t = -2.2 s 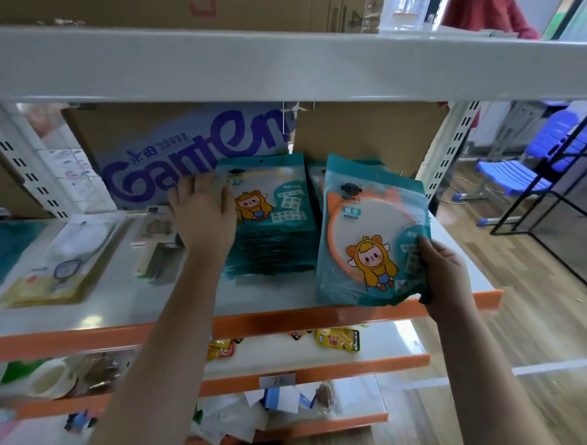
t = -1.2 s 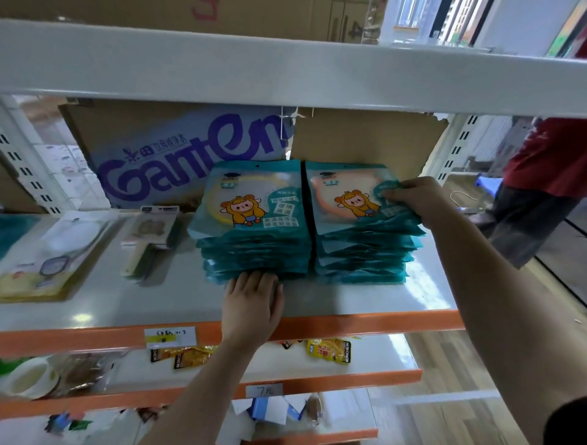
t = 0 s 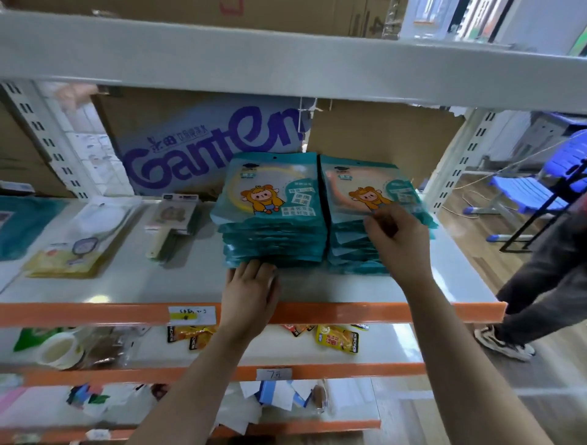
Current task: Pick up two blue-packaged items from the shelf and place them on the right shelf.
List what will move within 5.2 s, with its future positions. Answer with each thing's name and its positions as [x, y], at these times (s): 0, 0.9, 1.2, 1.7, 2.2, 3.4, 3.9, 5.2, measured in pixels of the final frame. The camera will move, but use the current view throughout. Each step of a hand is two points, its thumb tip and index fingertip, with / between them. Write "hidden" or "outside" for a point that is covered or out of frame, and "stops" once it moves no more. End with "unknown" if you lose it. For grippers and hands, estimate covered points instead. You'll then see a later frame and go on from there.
left hand: [276, 276]/[272, 274] outside outside outside outside outside outside outside
right hand: [367, 218]/[369, 220] outside outside outside outside outside outside outside

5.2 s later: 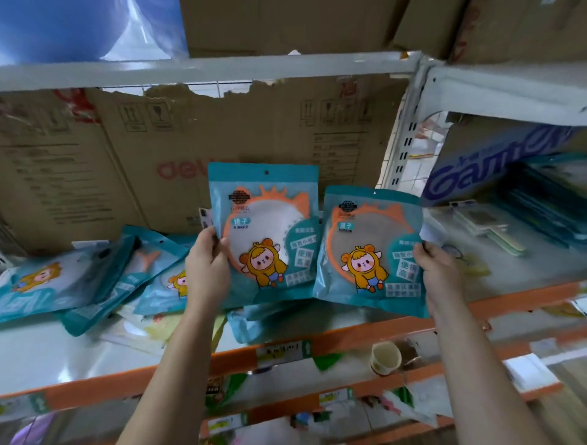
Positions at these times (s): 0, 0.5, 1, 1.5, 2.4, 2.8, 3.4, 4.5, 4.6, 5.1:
teal packet with orange mirror: [371, 250] [532, 272] outside outside outside outside outside outside stops
teal packet with orange mirror: [266, 234] [392, 250] [484, 243] [526, 199] [575, 180] [569, 181] [554, 179] [548, 180] stops
left hand: [222, 237]/[229, 236] [365, 248]/[366, 240] [471, 236]/[471, 235] [518, 183]/[519, 186] outside [583, 176]/[582, 179] [568, 172]/[555, 175] outside stops
right hand: [413, 245]/[406, 244] [571, 273]/[566, 275] outside outside outside outside outside outside outside outside

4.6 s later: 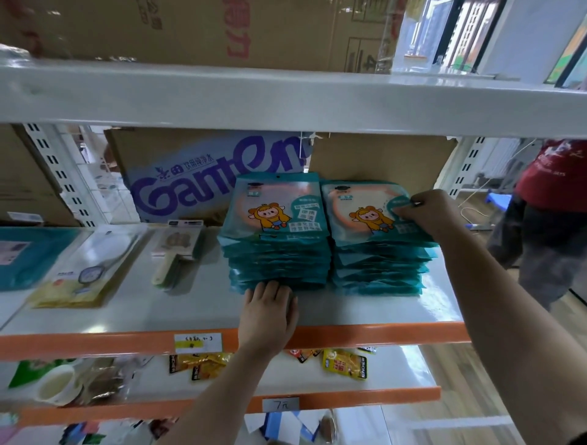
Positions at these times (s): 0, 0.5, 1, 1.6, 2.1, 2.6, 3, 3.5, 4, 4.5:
left hand: [292, 297]/[287, 300] [292, 297]/[286, 300] [291, 296]/[286, 299] [136, 308]/[136, 307] outside outside outside outside outside outside
right hand: [391, 208]/[405, 208] [398, 206]/[410, 214] [402, 211]/[403, 200] [207, 254]/[203, 246] outside outside outside outside outside outside

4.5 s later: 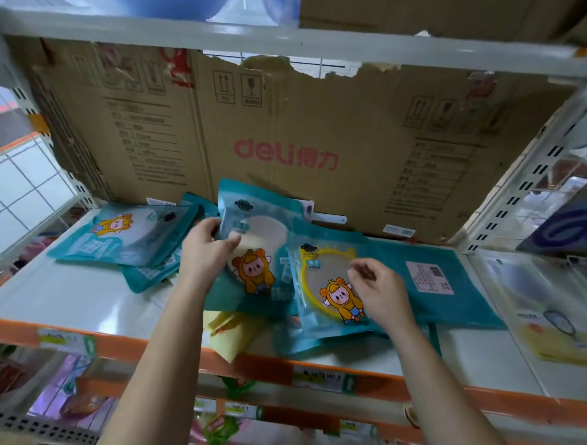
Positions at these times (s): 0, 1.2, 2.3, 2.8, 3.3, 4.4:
teal packet with white mirror: [255, 252] [240, 258] outside outside outside outside
teal packet with yellow mirror: [332, 283] [364, 277] outside outside outside outside
left hand: [239, 233]/[231, 222] [205, 234]/[211, 240] [553, 337]/[564, 336] outside outside outside
right hand: [350, 270]/[349, 263] [401, 276]/[395, 274] outside outside outside outside

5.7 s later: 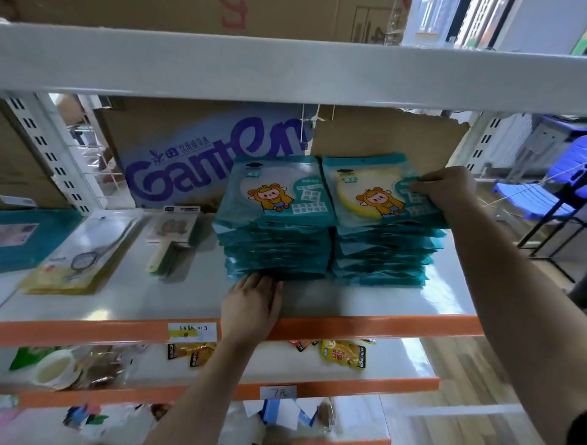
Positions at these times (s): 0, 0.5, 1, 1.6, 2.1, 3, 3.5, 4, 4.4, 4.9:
teal packet with yellow mirror: [378, 193] [378, 193] [361, 190] stops
left hand: [278, 282]/[273, 290] [277, 281]/[273, 292] [245, 284]/[241, 290] [46, 306]/[53, 309] outside outside outside outside outside outside
right hand: [407, 182]/[420, 179] [412, 183]/[421, 184] [351, 188]/[348, 182] [138, 249]/[131, 243] outside outside outside outside outside outside

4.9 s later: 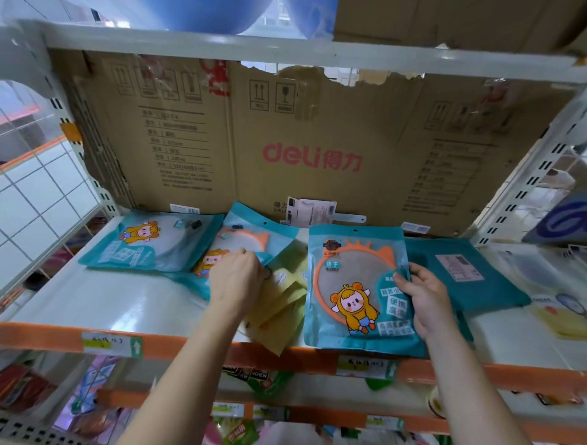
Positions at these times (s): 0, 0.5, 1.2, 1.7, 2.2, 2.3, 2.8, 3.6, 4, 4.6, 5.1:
teal packet with orange mirror: [360, 290] [362, 294] [374, 296] [494, 317] outside outside outside outside outside outside outside
teal packet with orange mirror: [240, 250] [268, 266] [273, 267] [362, 266] [565, 321] outside outside outside outside outside outside
left hand: [255, 258]/[249, 268] [264, 269]/[234, 251] [250, 239]/[248, 253] [330, 250]/[336, 255] [545, 308]/[546, 316] [576, 309]/[575, 315] outside outside outside outside outside
right hand: [392, 277]/[395, 264] [394, 279]/[397, 268] [415, 288]/[410, 282] [544, 317]/[540, 312] outside outside outside outside outside outside outside

